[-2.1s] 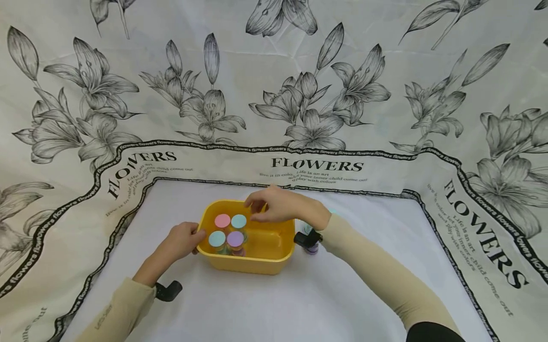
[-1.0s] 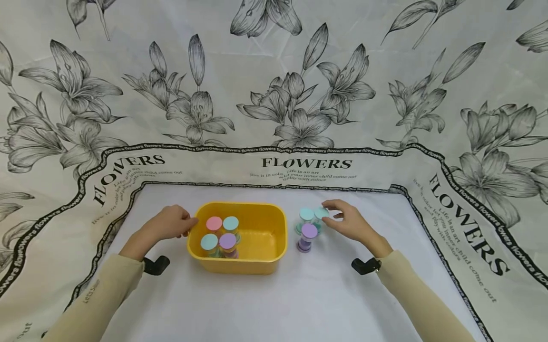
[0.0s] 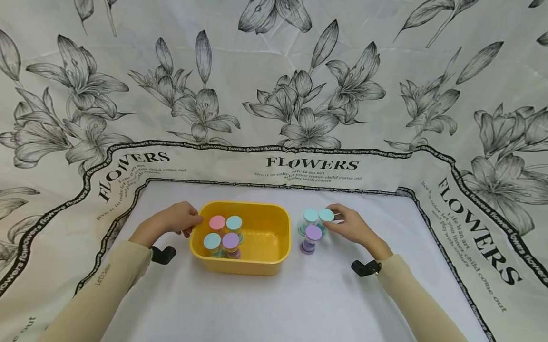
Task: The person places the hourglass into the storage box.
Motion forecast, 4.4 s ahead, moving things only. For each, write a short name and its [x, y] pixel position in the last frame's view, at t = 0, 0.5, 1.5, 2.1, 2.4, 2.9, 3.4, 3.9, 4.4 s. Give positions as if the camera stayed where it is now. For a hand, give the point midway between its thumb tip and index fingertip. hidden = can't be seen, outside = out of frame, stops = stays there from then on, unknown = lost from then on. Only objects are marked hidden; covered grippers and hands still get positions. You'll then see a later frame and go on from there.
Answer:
light blue hourglass: [324, 222] [332, 212] [291, 183] [259, 202] [253, 211] [248, 221] [250, 230] stops
right hand: [333, 216] [341, 204] [301, 175] [266, 195] [259, 204] [254, 216] [258, 227] stops

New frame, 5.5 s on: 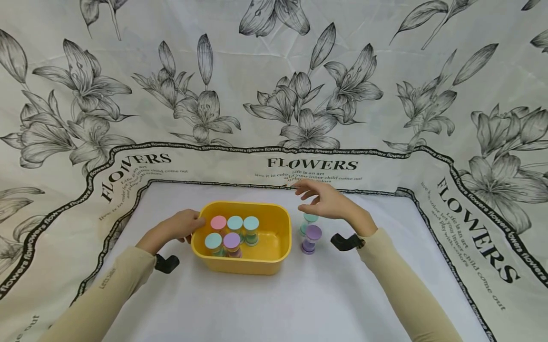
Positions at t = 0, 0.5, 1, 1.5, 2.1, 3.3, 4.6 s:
purple hourglass: [311, 239] [311, 239] [312, 238] [311, 239] [310, 240] [290, 204] [250, 238]
right hand: [303, 197] [326, 219] [325, 233] [319, 234] [316, 235] [296, 199] [256, 236]

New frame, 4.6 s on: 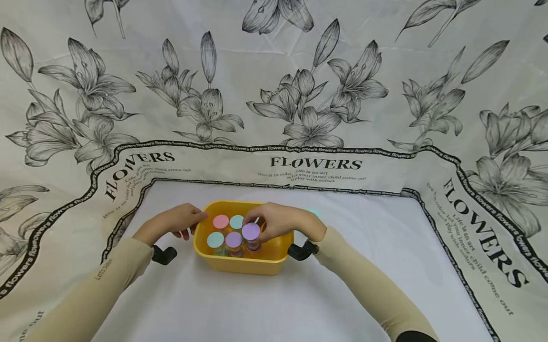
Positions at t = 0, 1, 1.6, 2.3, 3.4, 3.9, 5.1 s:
mint green hourglass: [318, 215] [318, 215] [318, 215] [318, 215] [318, 215] [318, 215] [312, 229]
right hand: [259, 236] [259, 242] [261, 243] [259, 243] [286, 208] [315, 209] [321, 219]

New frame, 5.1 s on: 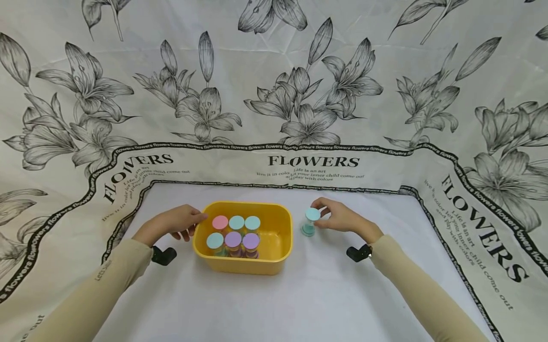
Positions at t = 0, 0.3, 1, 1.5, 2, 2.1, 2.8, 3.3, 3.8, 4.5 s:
mint green hourglass: [310, 222] [310, 223] [310, 210] [298, 188] [276, 194] [273, 197] [267, 213] [266, 223] [267, 226] [269, 229]
right hand: [320, 216] [318, 217] [318, 204] [307, 183] [285, 188] [283, 191] [275, 210] [273, 218] [276, 223] [280, 223]

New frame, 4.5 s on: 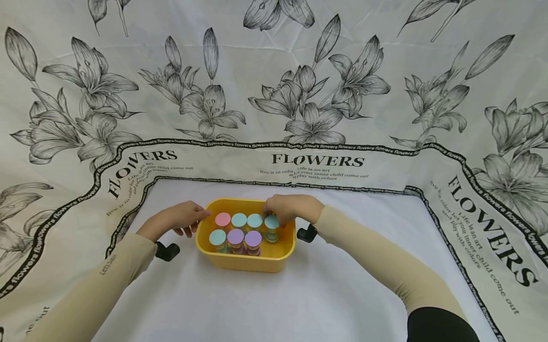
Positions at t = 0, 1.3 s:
right hand: [283, 223] [283, 204]

